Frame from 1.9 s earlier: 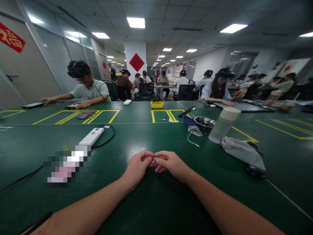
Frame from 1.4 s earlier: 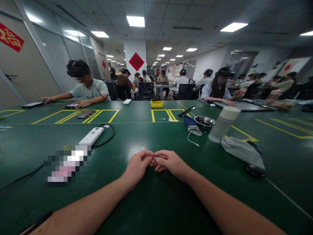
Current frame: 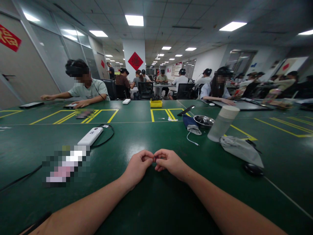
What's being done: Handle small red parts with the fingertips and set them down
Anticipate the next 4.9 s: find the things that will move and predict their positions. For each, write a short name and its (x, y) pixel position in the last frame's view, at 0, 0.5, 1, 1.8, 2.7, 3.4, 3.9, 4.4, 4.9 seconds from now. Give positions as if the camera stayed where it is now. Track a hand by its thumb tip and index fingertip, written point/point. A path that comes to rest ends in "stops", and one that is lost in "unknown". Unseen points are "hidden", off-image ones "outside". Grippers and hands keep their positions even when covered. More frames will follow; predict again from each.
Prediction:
small black and silver part: (156, 159) (155, 159) (155, 158) hidden (161, 153) (160, 153) (157, 157) stops
right hand: (155, 162)/(154, 158) (155, 162)/(155, 159) (156, 162)/(156, 157) (160, 160)/(155, 157) (163, 157)/(157, 151) (162, 157)/(159, 150) (160, 161)/(156, 150) stops

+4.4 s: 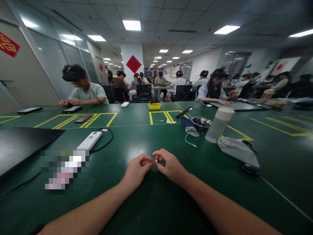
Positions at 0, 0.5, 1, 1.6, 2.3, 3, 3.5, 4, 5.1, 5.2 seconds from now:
small red part: (153, 162) (153, 161) (152, 164) (154, 165) (154, 168) hidden hidden hidden (204, 153) (196, 156)
left hand: (152, 164)/(153, 162) (152, 164)/(152, 161) (151, 166)/(152, 163) (154, 167)/(153, 161) (155, 168)/(156, 160) (152, 168)/(157, 160) (152, 168)/(154, 154) (153, 167)/(155, 158) (153, 167)/(156, 162) (152, 167)/(156, 162)
right hand: (159, 164)/(152, 157) (158, 164)/(153, 156) (158, 165)/(153, 156) (158, 167)/(151, 157) (159, 172)/(148, 159) (151, 170)/(146, 165) (182, 139)/(183, 142) (209, 142)/(209, 138) (212, 135)/(203, 140) (201, 136)/(194, 141)

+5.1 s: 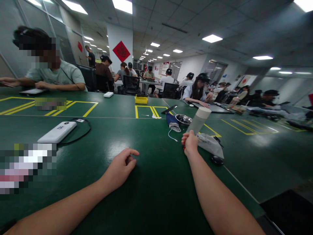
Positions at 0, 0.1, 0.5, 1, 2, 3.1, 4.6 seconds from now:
small red part: (184, 147) (177, 150) (140, 173) hidden hidden (139, 157) (137, 155)
small black and silver part: hidden hidden (139, 165) (138, 165) (136, 165) (135, 156) (134, 155)
left hand: (135, 160)/(138, 156) (134, 160)/(138, 155) (130, 163)/(137, 155) (134, 172)/(140, 169) (134, 168)/(139, 163) (134, 158)/(138, 155) (135, 156)/(138, 152)
right hand: (192, 131)/(184, 136) (183, 131)/(176, 136) (149, 140)/(143, 149) (140, 181)/(147, 171) (143, 168)/(142, 164) (142, 160)/(137, 158) (140, 158)/(137, 156)

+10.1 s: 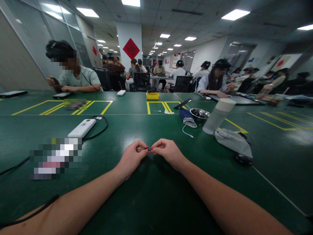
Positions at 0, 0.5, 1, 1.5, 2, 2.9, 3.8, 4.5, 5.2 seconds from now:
small black and silver part: (149, 149) (149, 149) (149, 149) hidden hidden hidden hidden hidden (150, 158)
left hand: (148, 152)/(148, 149) (150, 152)/(149, 151) (151, 152)/(150, 151) (152, 154)/(149, 153) (154, 162)/(147, 157) (153, 156)/(153, 155) (154, 157)/(155, 157) (153, 155)/(154, 157) (142, 158)/(149, 148)
right hand: (154, 150)/(153, 148) (154, 150)/(153, 148) (154, 149)/(152, 149) (152, 151)/(151, 149) (151, 159)/(150, 155) (207, 128)/(201, 133) (195, 136)/(193, 132) (184, 136)/(181, 138) (157, 159)/(153, 158)

